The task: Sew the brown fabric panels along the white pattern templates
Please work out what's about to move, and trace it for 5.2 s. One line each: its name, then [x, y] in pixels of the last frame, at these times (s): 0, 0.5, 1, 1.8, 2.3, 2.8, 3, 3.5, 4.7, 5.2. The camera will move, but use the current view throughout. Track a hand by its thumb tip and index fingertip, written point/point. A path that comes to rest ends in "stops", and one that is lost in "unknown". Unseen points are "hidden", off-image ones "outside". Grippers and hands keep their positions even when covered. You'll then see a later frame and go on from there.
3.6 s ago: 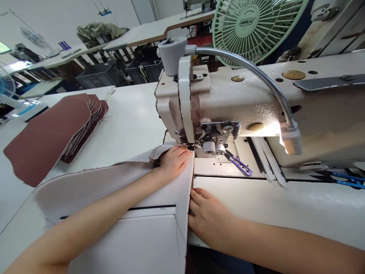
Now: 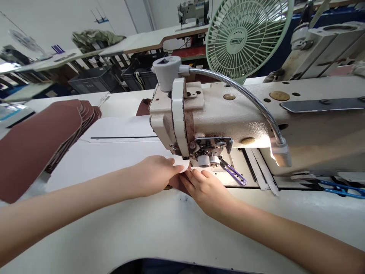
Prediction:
brown fabric panel assembly with white backing: [117, 155] [113, 165] [112, 176] [122, 172] [125, 162] [129, 161] [128, 161] [136, 164] [118, 246] [111, 244]
left hand: [168, 179]/[181, 175] [176, 171]/[181, 175] [175, 174]/[181, 177] [178, 171]/[184, 173] [180, 166]/[186, 166] [180, 168]/[184, 170] [181, 167]/[182, 170] [169, 149]/[171, 140] [177, 173]/[188, 165] [171, 199]/[191, 193]
right hand: [195, 187]/[183, 179] [190, 181]/[183, 178] [188, 179]/[182, 173] [197, 174]/[189, 171] [195, 174]/[186, 168] [193, 176]/[186, 170] [192, 176]/[185, 171] [190, 180]/[182, 176] [190, 202]/[183, 203] [267, 168]/[262, 168]

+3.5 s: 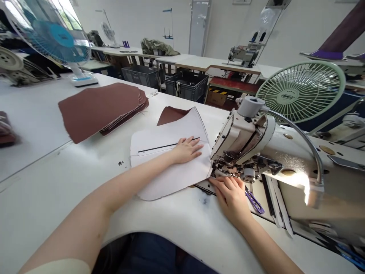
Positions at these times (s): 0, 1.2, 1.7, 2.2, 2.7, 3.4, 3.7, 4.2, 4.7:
brown fabric panel assembly with white backing: [168, 154] [146, 211] [142, 207] [138, 211] [139, 215] [162, 192] [170, 190] [169, 193] [166, 192]
white strip with black edge: hidden hidden hidden [296, 228] outside [199, 230] [201, 227] [201, 231] [198, 233]
left hand: [200, 154]/[203, 147] [203, 176]/[213, 174] [193, 195]/[210, 199] [194, 196]/[209, 200] [210, 208]/[206, 201] [201, 184]/[196, 186] [202, 186]/[198, 189] [201, 189]/[198, 192] [201, 192]/[198, 194]
right hand: [218, 186]/[209, 180] [212, 204]/[203, 202] [288, 206]/[282, 205] [306, 235]/[300, 236] outside [210, 199]/[205, 186] [209, 198]/[204, 186] [208, 196]/[205, 187] [209, 197]/[205, 195]

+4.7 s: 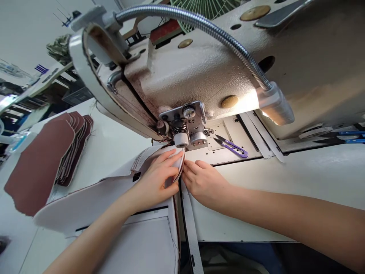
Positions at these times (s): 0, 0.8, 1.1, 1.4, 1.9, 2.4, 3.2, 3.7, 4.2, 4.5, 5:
brown fabric panel assembly with white backing: [120, 221] [120, 234] [121, 234] [117, 232] [122, 222] [121, 208] [127, 188] [119, 179] [112, 170] [108, 165] [101, 161]
white strip with black edge: [190, 221] [193, 228] [194, 225] [190, 223] [191, 212] [189, 203] [187, 188] [184, 176] [183, 168] [181, 163] [181, 159]
left hand: [174, 182]/[169, 187] [179, 178]/[171, 184] [180, 175]/[173, 182] [180, 174]/[174, 186] [182, 183]/[186, 165] [187, 240]/[189, 180] [178, 198]/[187, 171] [173, 198]/[186, 174] [171, 184]/[183, 164] [166, 176]/[176, 165] [167, 162]/[176, 159]
right hand: [188, 178]/[186, 177] [188, 173]/[186, 171] [189, 172]/[186, 170] [190, 190]/[184, 184] [190, 197]/[186, 190] [189, 197]/[183, 184] [187, 204]/[183, 194] [188, 204]/[181, 190] [188, 190]/[182, 180] [188, 184]/[181, 173] [189, 178]/[180, 168]

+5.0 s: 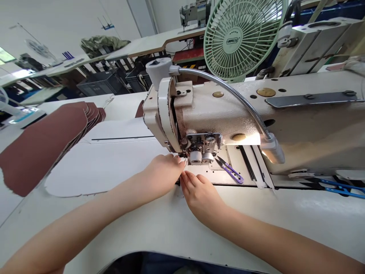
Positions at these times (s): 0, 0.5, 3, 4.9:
brown fabric panel assembly with white backing: [114, 156] [119, 164] [128, 158] [172, 206]
left hand: [171, 171]/[179, 170] [177, 171]/[180, 173] [163, 173]/[171, 167] [112, 198]/[123, 182]
right hand: [186, 190]/[180, 180] [185, 185]/[178, 185] [187, 181]/[180, 183] unknown

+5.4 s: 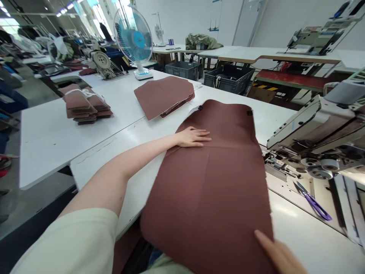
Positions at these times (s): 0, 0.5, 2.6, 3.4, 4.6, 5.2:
brown fabric panel assembly with white backing: [211, 186] [192, 182] outside [90, 263] hidden hidden
left hand: [202, 144]/[210, 139] [189, 127]/[184, 113] outside [104, 188]/[102, 185] [204, 165]/[220, 168] [278, 168]/[275, 170]

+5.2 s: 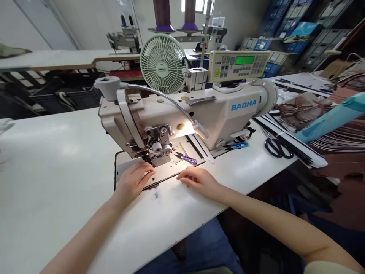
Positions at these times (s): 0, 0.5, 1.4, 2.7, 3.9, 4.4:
purple thread snips: [187, 159] [187, 159] [187, 159] [181, 161] [169, 170] [176, 165]
left hand: [152, 171]/[153, 173] [150, 169]/[149, 174] [138, 179]/[139, 183] [146, 172]/[147, 177] stops
right hand: [181, 177]/[178, 179] [164, 134]/[159, 107] [167, 159]/[161, 147] [179, 163]/[183, 163] [167, 172]/[174, 171] [173, 166]/[177, 163]

